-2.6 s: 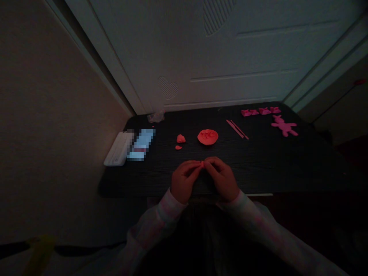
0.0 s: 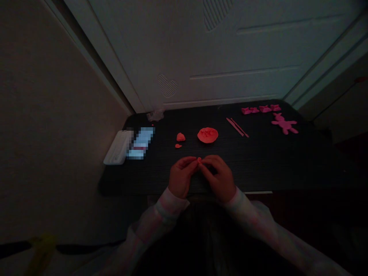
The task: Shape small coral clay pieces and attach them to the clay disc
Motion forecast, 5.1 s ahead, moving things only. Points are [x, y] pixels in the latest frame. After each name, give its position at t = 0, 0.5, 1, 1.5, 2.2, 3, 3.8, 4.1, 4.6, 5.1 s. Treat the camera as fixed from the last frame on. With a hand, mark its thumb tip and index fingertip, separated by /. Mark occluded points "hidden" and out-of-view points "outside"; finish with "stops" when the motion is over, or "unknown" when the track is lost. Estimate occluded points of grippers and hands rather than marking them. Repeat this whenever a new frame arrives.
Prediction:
small coral clay piece: [199, 160] [198, 159] [198, 160] [197, 159] [200, 161] [199, 161] [204, 161] [220, 135] [218, 126] [219, 129]
left hand: [198, 162]/[195, 159] [198, 162]/[196, 158] [196, 162]/[197, 159] [197, 161]/[198, 159] [198, 161]/[200, 162] [198, 163]/[198, 159] [202, 160]/[202, 158] [201, 137]/[202, 134] [204, 135]/[202, 127] [203, 135]/[202, 128]
right hand: [201, 166]/[199, 164] [203, 166]/[197, 162] [201, 167]/[198, 162] [202, 167]/[198, 161] [202, 165]/[201, 165] [203, 167]/[200, 165] [204, 162]/[203, 159] [220, 135]/[220, 133] [218, 126]/[220, 126] [219, 129]/[219, 129]

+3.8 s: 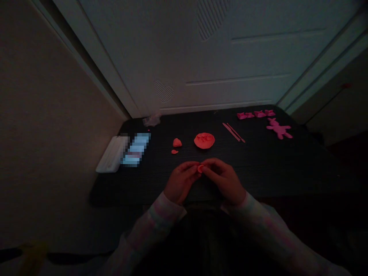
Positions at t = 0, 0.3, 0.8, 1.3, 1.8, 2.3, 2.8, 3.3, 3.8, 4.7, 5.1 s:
small coral clay piece: [201, 169] [217, 142] [215, 133] [216, 137] [214, 143] [213, 144] [216, 140] [217, 138] [213, 144] [212, 144] [208, 143]
left hand: [199, 168]/[199, 165] [197, 143]/[198, 141] [200, 141]/[199, 132] [199, 140]/[199, 134] [198, 141]/[199, 135] [198, 142]/[198, 136] [196, 141]/[198, 136] [196, 142]/[198, 136] [197, 141]/[199, 136] stops
right hand: [201, 170]/[200, 167] [216, 141]/[217, 139] [215, 132]/[216, 131] [216, 135]/[216, 135] [214, 141]/[212, 140] [214, 141]/[211, 139] [215, 139]/[214, 137] [217, 137]/[216, 135] [213, 142]/[211, 140] [213, 143]/[210, 141] [210, 141]/[209, 139]

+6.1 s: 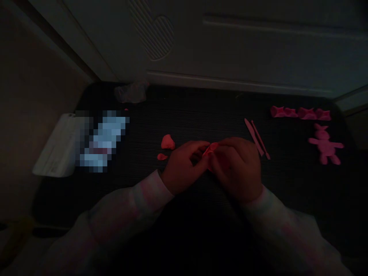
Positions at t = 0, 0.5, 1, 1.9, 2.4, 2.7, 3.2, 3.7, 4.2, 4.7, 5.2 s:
small coral clay piece: [162, 157] [162, 157] [162, 157] [162, 157] [162, 157] [161, 155] [163, 152] [193, 211] [192, 208] [194, 210] [197, 206]
left hand: [211, 158]/[212, 146] [206, 154]/[207, 144] [205, 152]/[209, 146] [203, 150]/[204, 135] [168, 142]/[169, 139] [165, 163]/[163, 157] [169, 160]/[170, 160] [197, 214]/[199, 208] [192, 208]/[193, 210] [195, 209]/[199, 205] [200, 216]/[196, 196]
right hand: [213, 156]/[215, 152] [220, 155]/[219, 146] [225, 153]/[219, 144] [224, 148]/[221, 141] [234, 143]/[231, 136] [237, 140]/[234, 134] [245, 140]/[242, 134] [195, 225]/[186, 211] [194, 210]/[185, 201] [191, 214]/[196, 216] [195, 207]/[196, 197]

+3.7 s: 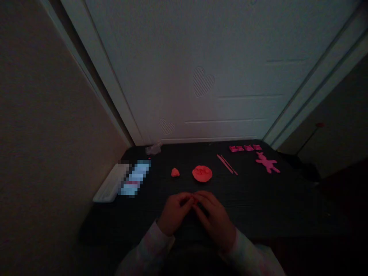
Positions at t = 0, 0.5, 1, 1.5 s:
right hand: [196, 207]/[189, 197] [195, 205]/[189, 200] [194, 207]/[198, 209] [197, 207]/[195, 196]

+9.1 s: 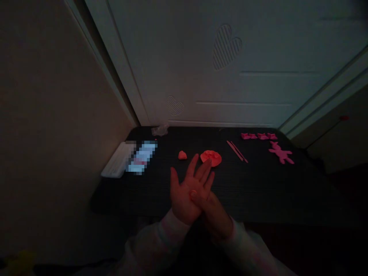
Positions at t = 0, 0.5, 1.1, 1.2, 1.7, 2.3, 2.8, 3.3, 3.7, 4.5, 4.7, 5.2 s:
small coral clay piece: [193, 193] [190, 192] [196, 189] [203, 185] [204, 185] [209, 185] [206, 183] [208, 185] [207, 184] [209, 183] [211, 182] [207, 182]
left hand: [174, 166]/[197, 155] [170, 165]/[190, 153] [186, 167]/[197, 162] [198, 174]/[203, 170] [200, 179]/[205, 179] [210, 188]/[210, 182] [207, 185]/[209, 186] [209, 187]/[209, 187] [208, 186]/[208, 188] [208, 185]/[208, 186] [208, 185]/[209, 185] [206, 183]/[207, 183]
right hand: [186, 186]/[189, 170] [195, 190]/[196, 173] [196, 190]/[197, 189] [202, 186]/[204, 180] [205, 188]/[202, 186] [209, 186]/[205, 183] [207, 186]/[204, 181] [211, 184]/[207, 187] [208, 185]/[207, 185] stops

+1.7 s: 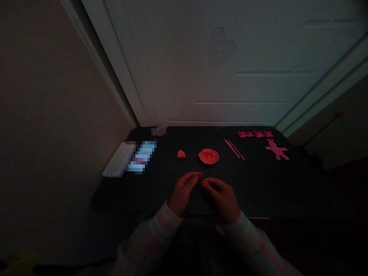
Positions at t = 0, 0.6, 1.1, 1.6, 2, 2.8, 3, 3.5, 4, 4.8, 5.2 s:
left hand: [198, 176]/[203, 176] [207, 184]/[208, 179] [204, 181]/[206, 182] [207, 183]/[207, 184] [206, 183]/[206, 184] [206, 181]/[206, 182] [206, 181]/[207, 182] [204, 179]/[205, 179] [205, 179]/[206, 178] [208, 184]/[209, 184] [207, 182]/[207, 185]

